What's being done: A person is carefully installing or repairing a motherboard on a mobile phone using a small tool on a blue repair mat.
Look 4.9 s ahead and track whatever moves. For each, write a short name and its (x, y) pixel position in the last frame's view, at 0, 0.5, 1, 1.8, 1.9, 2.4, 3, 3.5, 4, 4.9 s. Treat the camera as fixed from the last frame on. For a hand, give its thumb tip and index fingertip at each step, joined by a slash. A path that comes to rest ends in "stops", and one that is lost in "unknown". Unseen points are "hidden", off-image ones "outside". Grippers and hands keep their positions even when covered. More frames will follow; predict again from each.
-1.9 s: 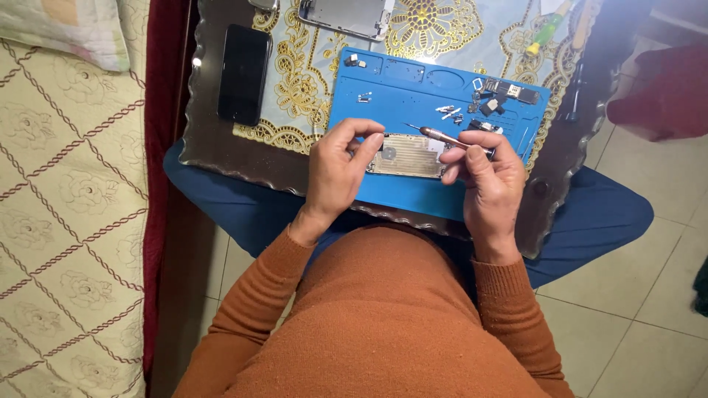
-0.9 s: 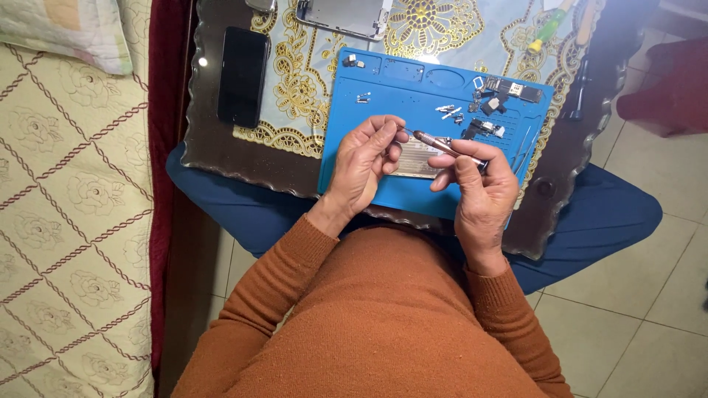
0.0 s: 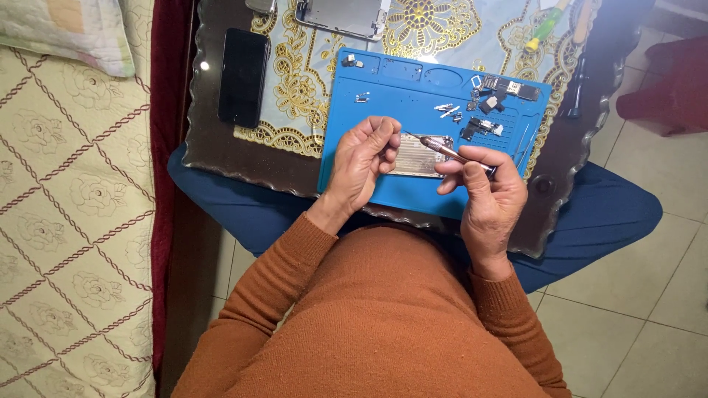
brown metal precision screwdriver: (448, 153) (447, 152) (448, 152) (450, 150) (451, 149) (452, 147) (453, 150) (454, 153) (451, 144) (432, 140)
left hand: (387, 121)/(396, 126) (392, 122)/(400, 130) (392, 123)/(400, 131) (394, 120)/(409, 130) (393, 120)/(410, 130) (398, 124)/(413, 127) (397, 123)/(408, 129) (399, 124)/(409, 131) (398, 162)/(394, 155) (403, 168)/(393, 143)
right hand: (470, 163)/(462, 150) (466, 161)/(458, 150) (465, 160)/(459, 149) (478, 154)/(468, 146) (479, 155)/(468, 146) (479, 154)/(467, 145) (479, 157)/(471, 146) (478, 156)/(469, 148) (464, 147)/(459, 142) (436, 140)/(434, 137)

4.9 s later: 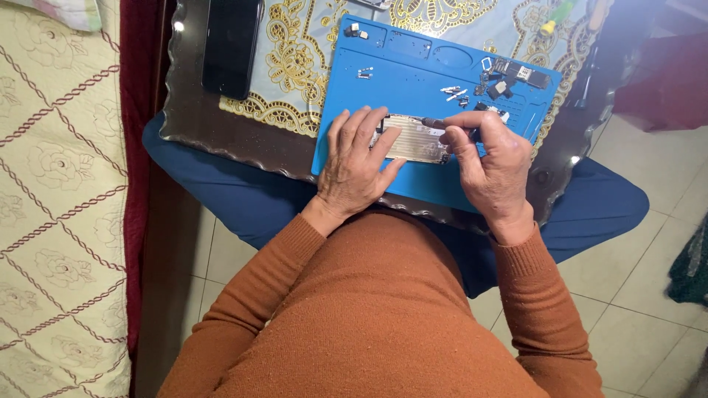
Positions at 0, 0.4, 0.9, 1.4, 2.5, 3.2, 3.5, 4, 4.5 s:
brown metal precision screwdriver: (445, 126) (444, 126) (443, 125) (442, 124) (444, 126) (458, 130) (464, 136) (451, 131) (450, 129)
right hand: (450, 127)/(447, 123) (449, 126)/(446, 122) (447, 125)/(444, 123) (446, 123)/(443, 122) (447, 125)/(443, 122) (468, 133)/(462, 127) (474, 138)/(469, 133) (456, 135)/(452, 128) (454, 134)/(452, 126)

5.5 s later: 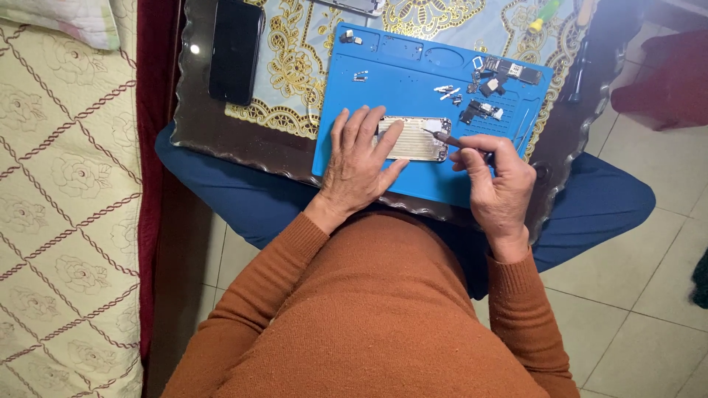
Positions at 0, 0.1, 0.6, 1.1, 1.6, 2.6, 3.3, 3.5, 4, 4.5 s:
brown metal precision screwdriver: (456, 143) (462, 143) (434, 153) (383, 160) (375, 155) stops
silver metal tweezers: (521, 129) (521, 129) (521, 129) (518, 138) (518, 153) (430, 127) stops
left hand: (407, 156)/(399, 123) (408, 158)/(399, 126) (418, 139)/(424, 158) (390, 144)/(388, 153) (383, 145)/(377, 156) stops
right hand: (464, 148)/(459, 141) (474, 148)/(469, 141) (438, 170)/(436, 153) (494, 167)/(512, 164) (522, 187)/(527, 189) (426, 124)/(426, 120) stops

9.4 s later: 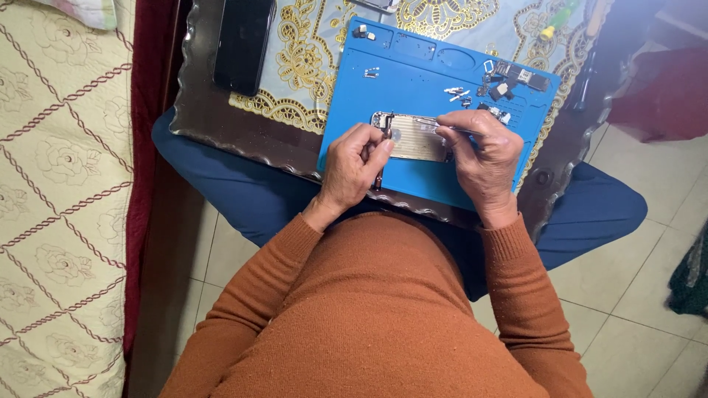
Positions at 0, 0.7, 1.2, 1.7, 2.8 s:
brown metal precision screwdriver: (384, 149) (383, 151) (404, 156) (447, 148) (461, 155)
silver metal tweezers: (445, 125) (499, 146) (512, 162) (521, 156) (521, 156)
left hand: (392, 142)/(383, 151) (393, 139)/(390, 149) (401, 144)/(406, 155) (441, 134)/(447, 148) (418, 105)/(426, 109)
right hand: (438, 123)/(439, 118) (486, 157)/(478, 155) (499, 178)/(486, 167) (447, 174)/(459, 138) (466, 163)/(463, 144)

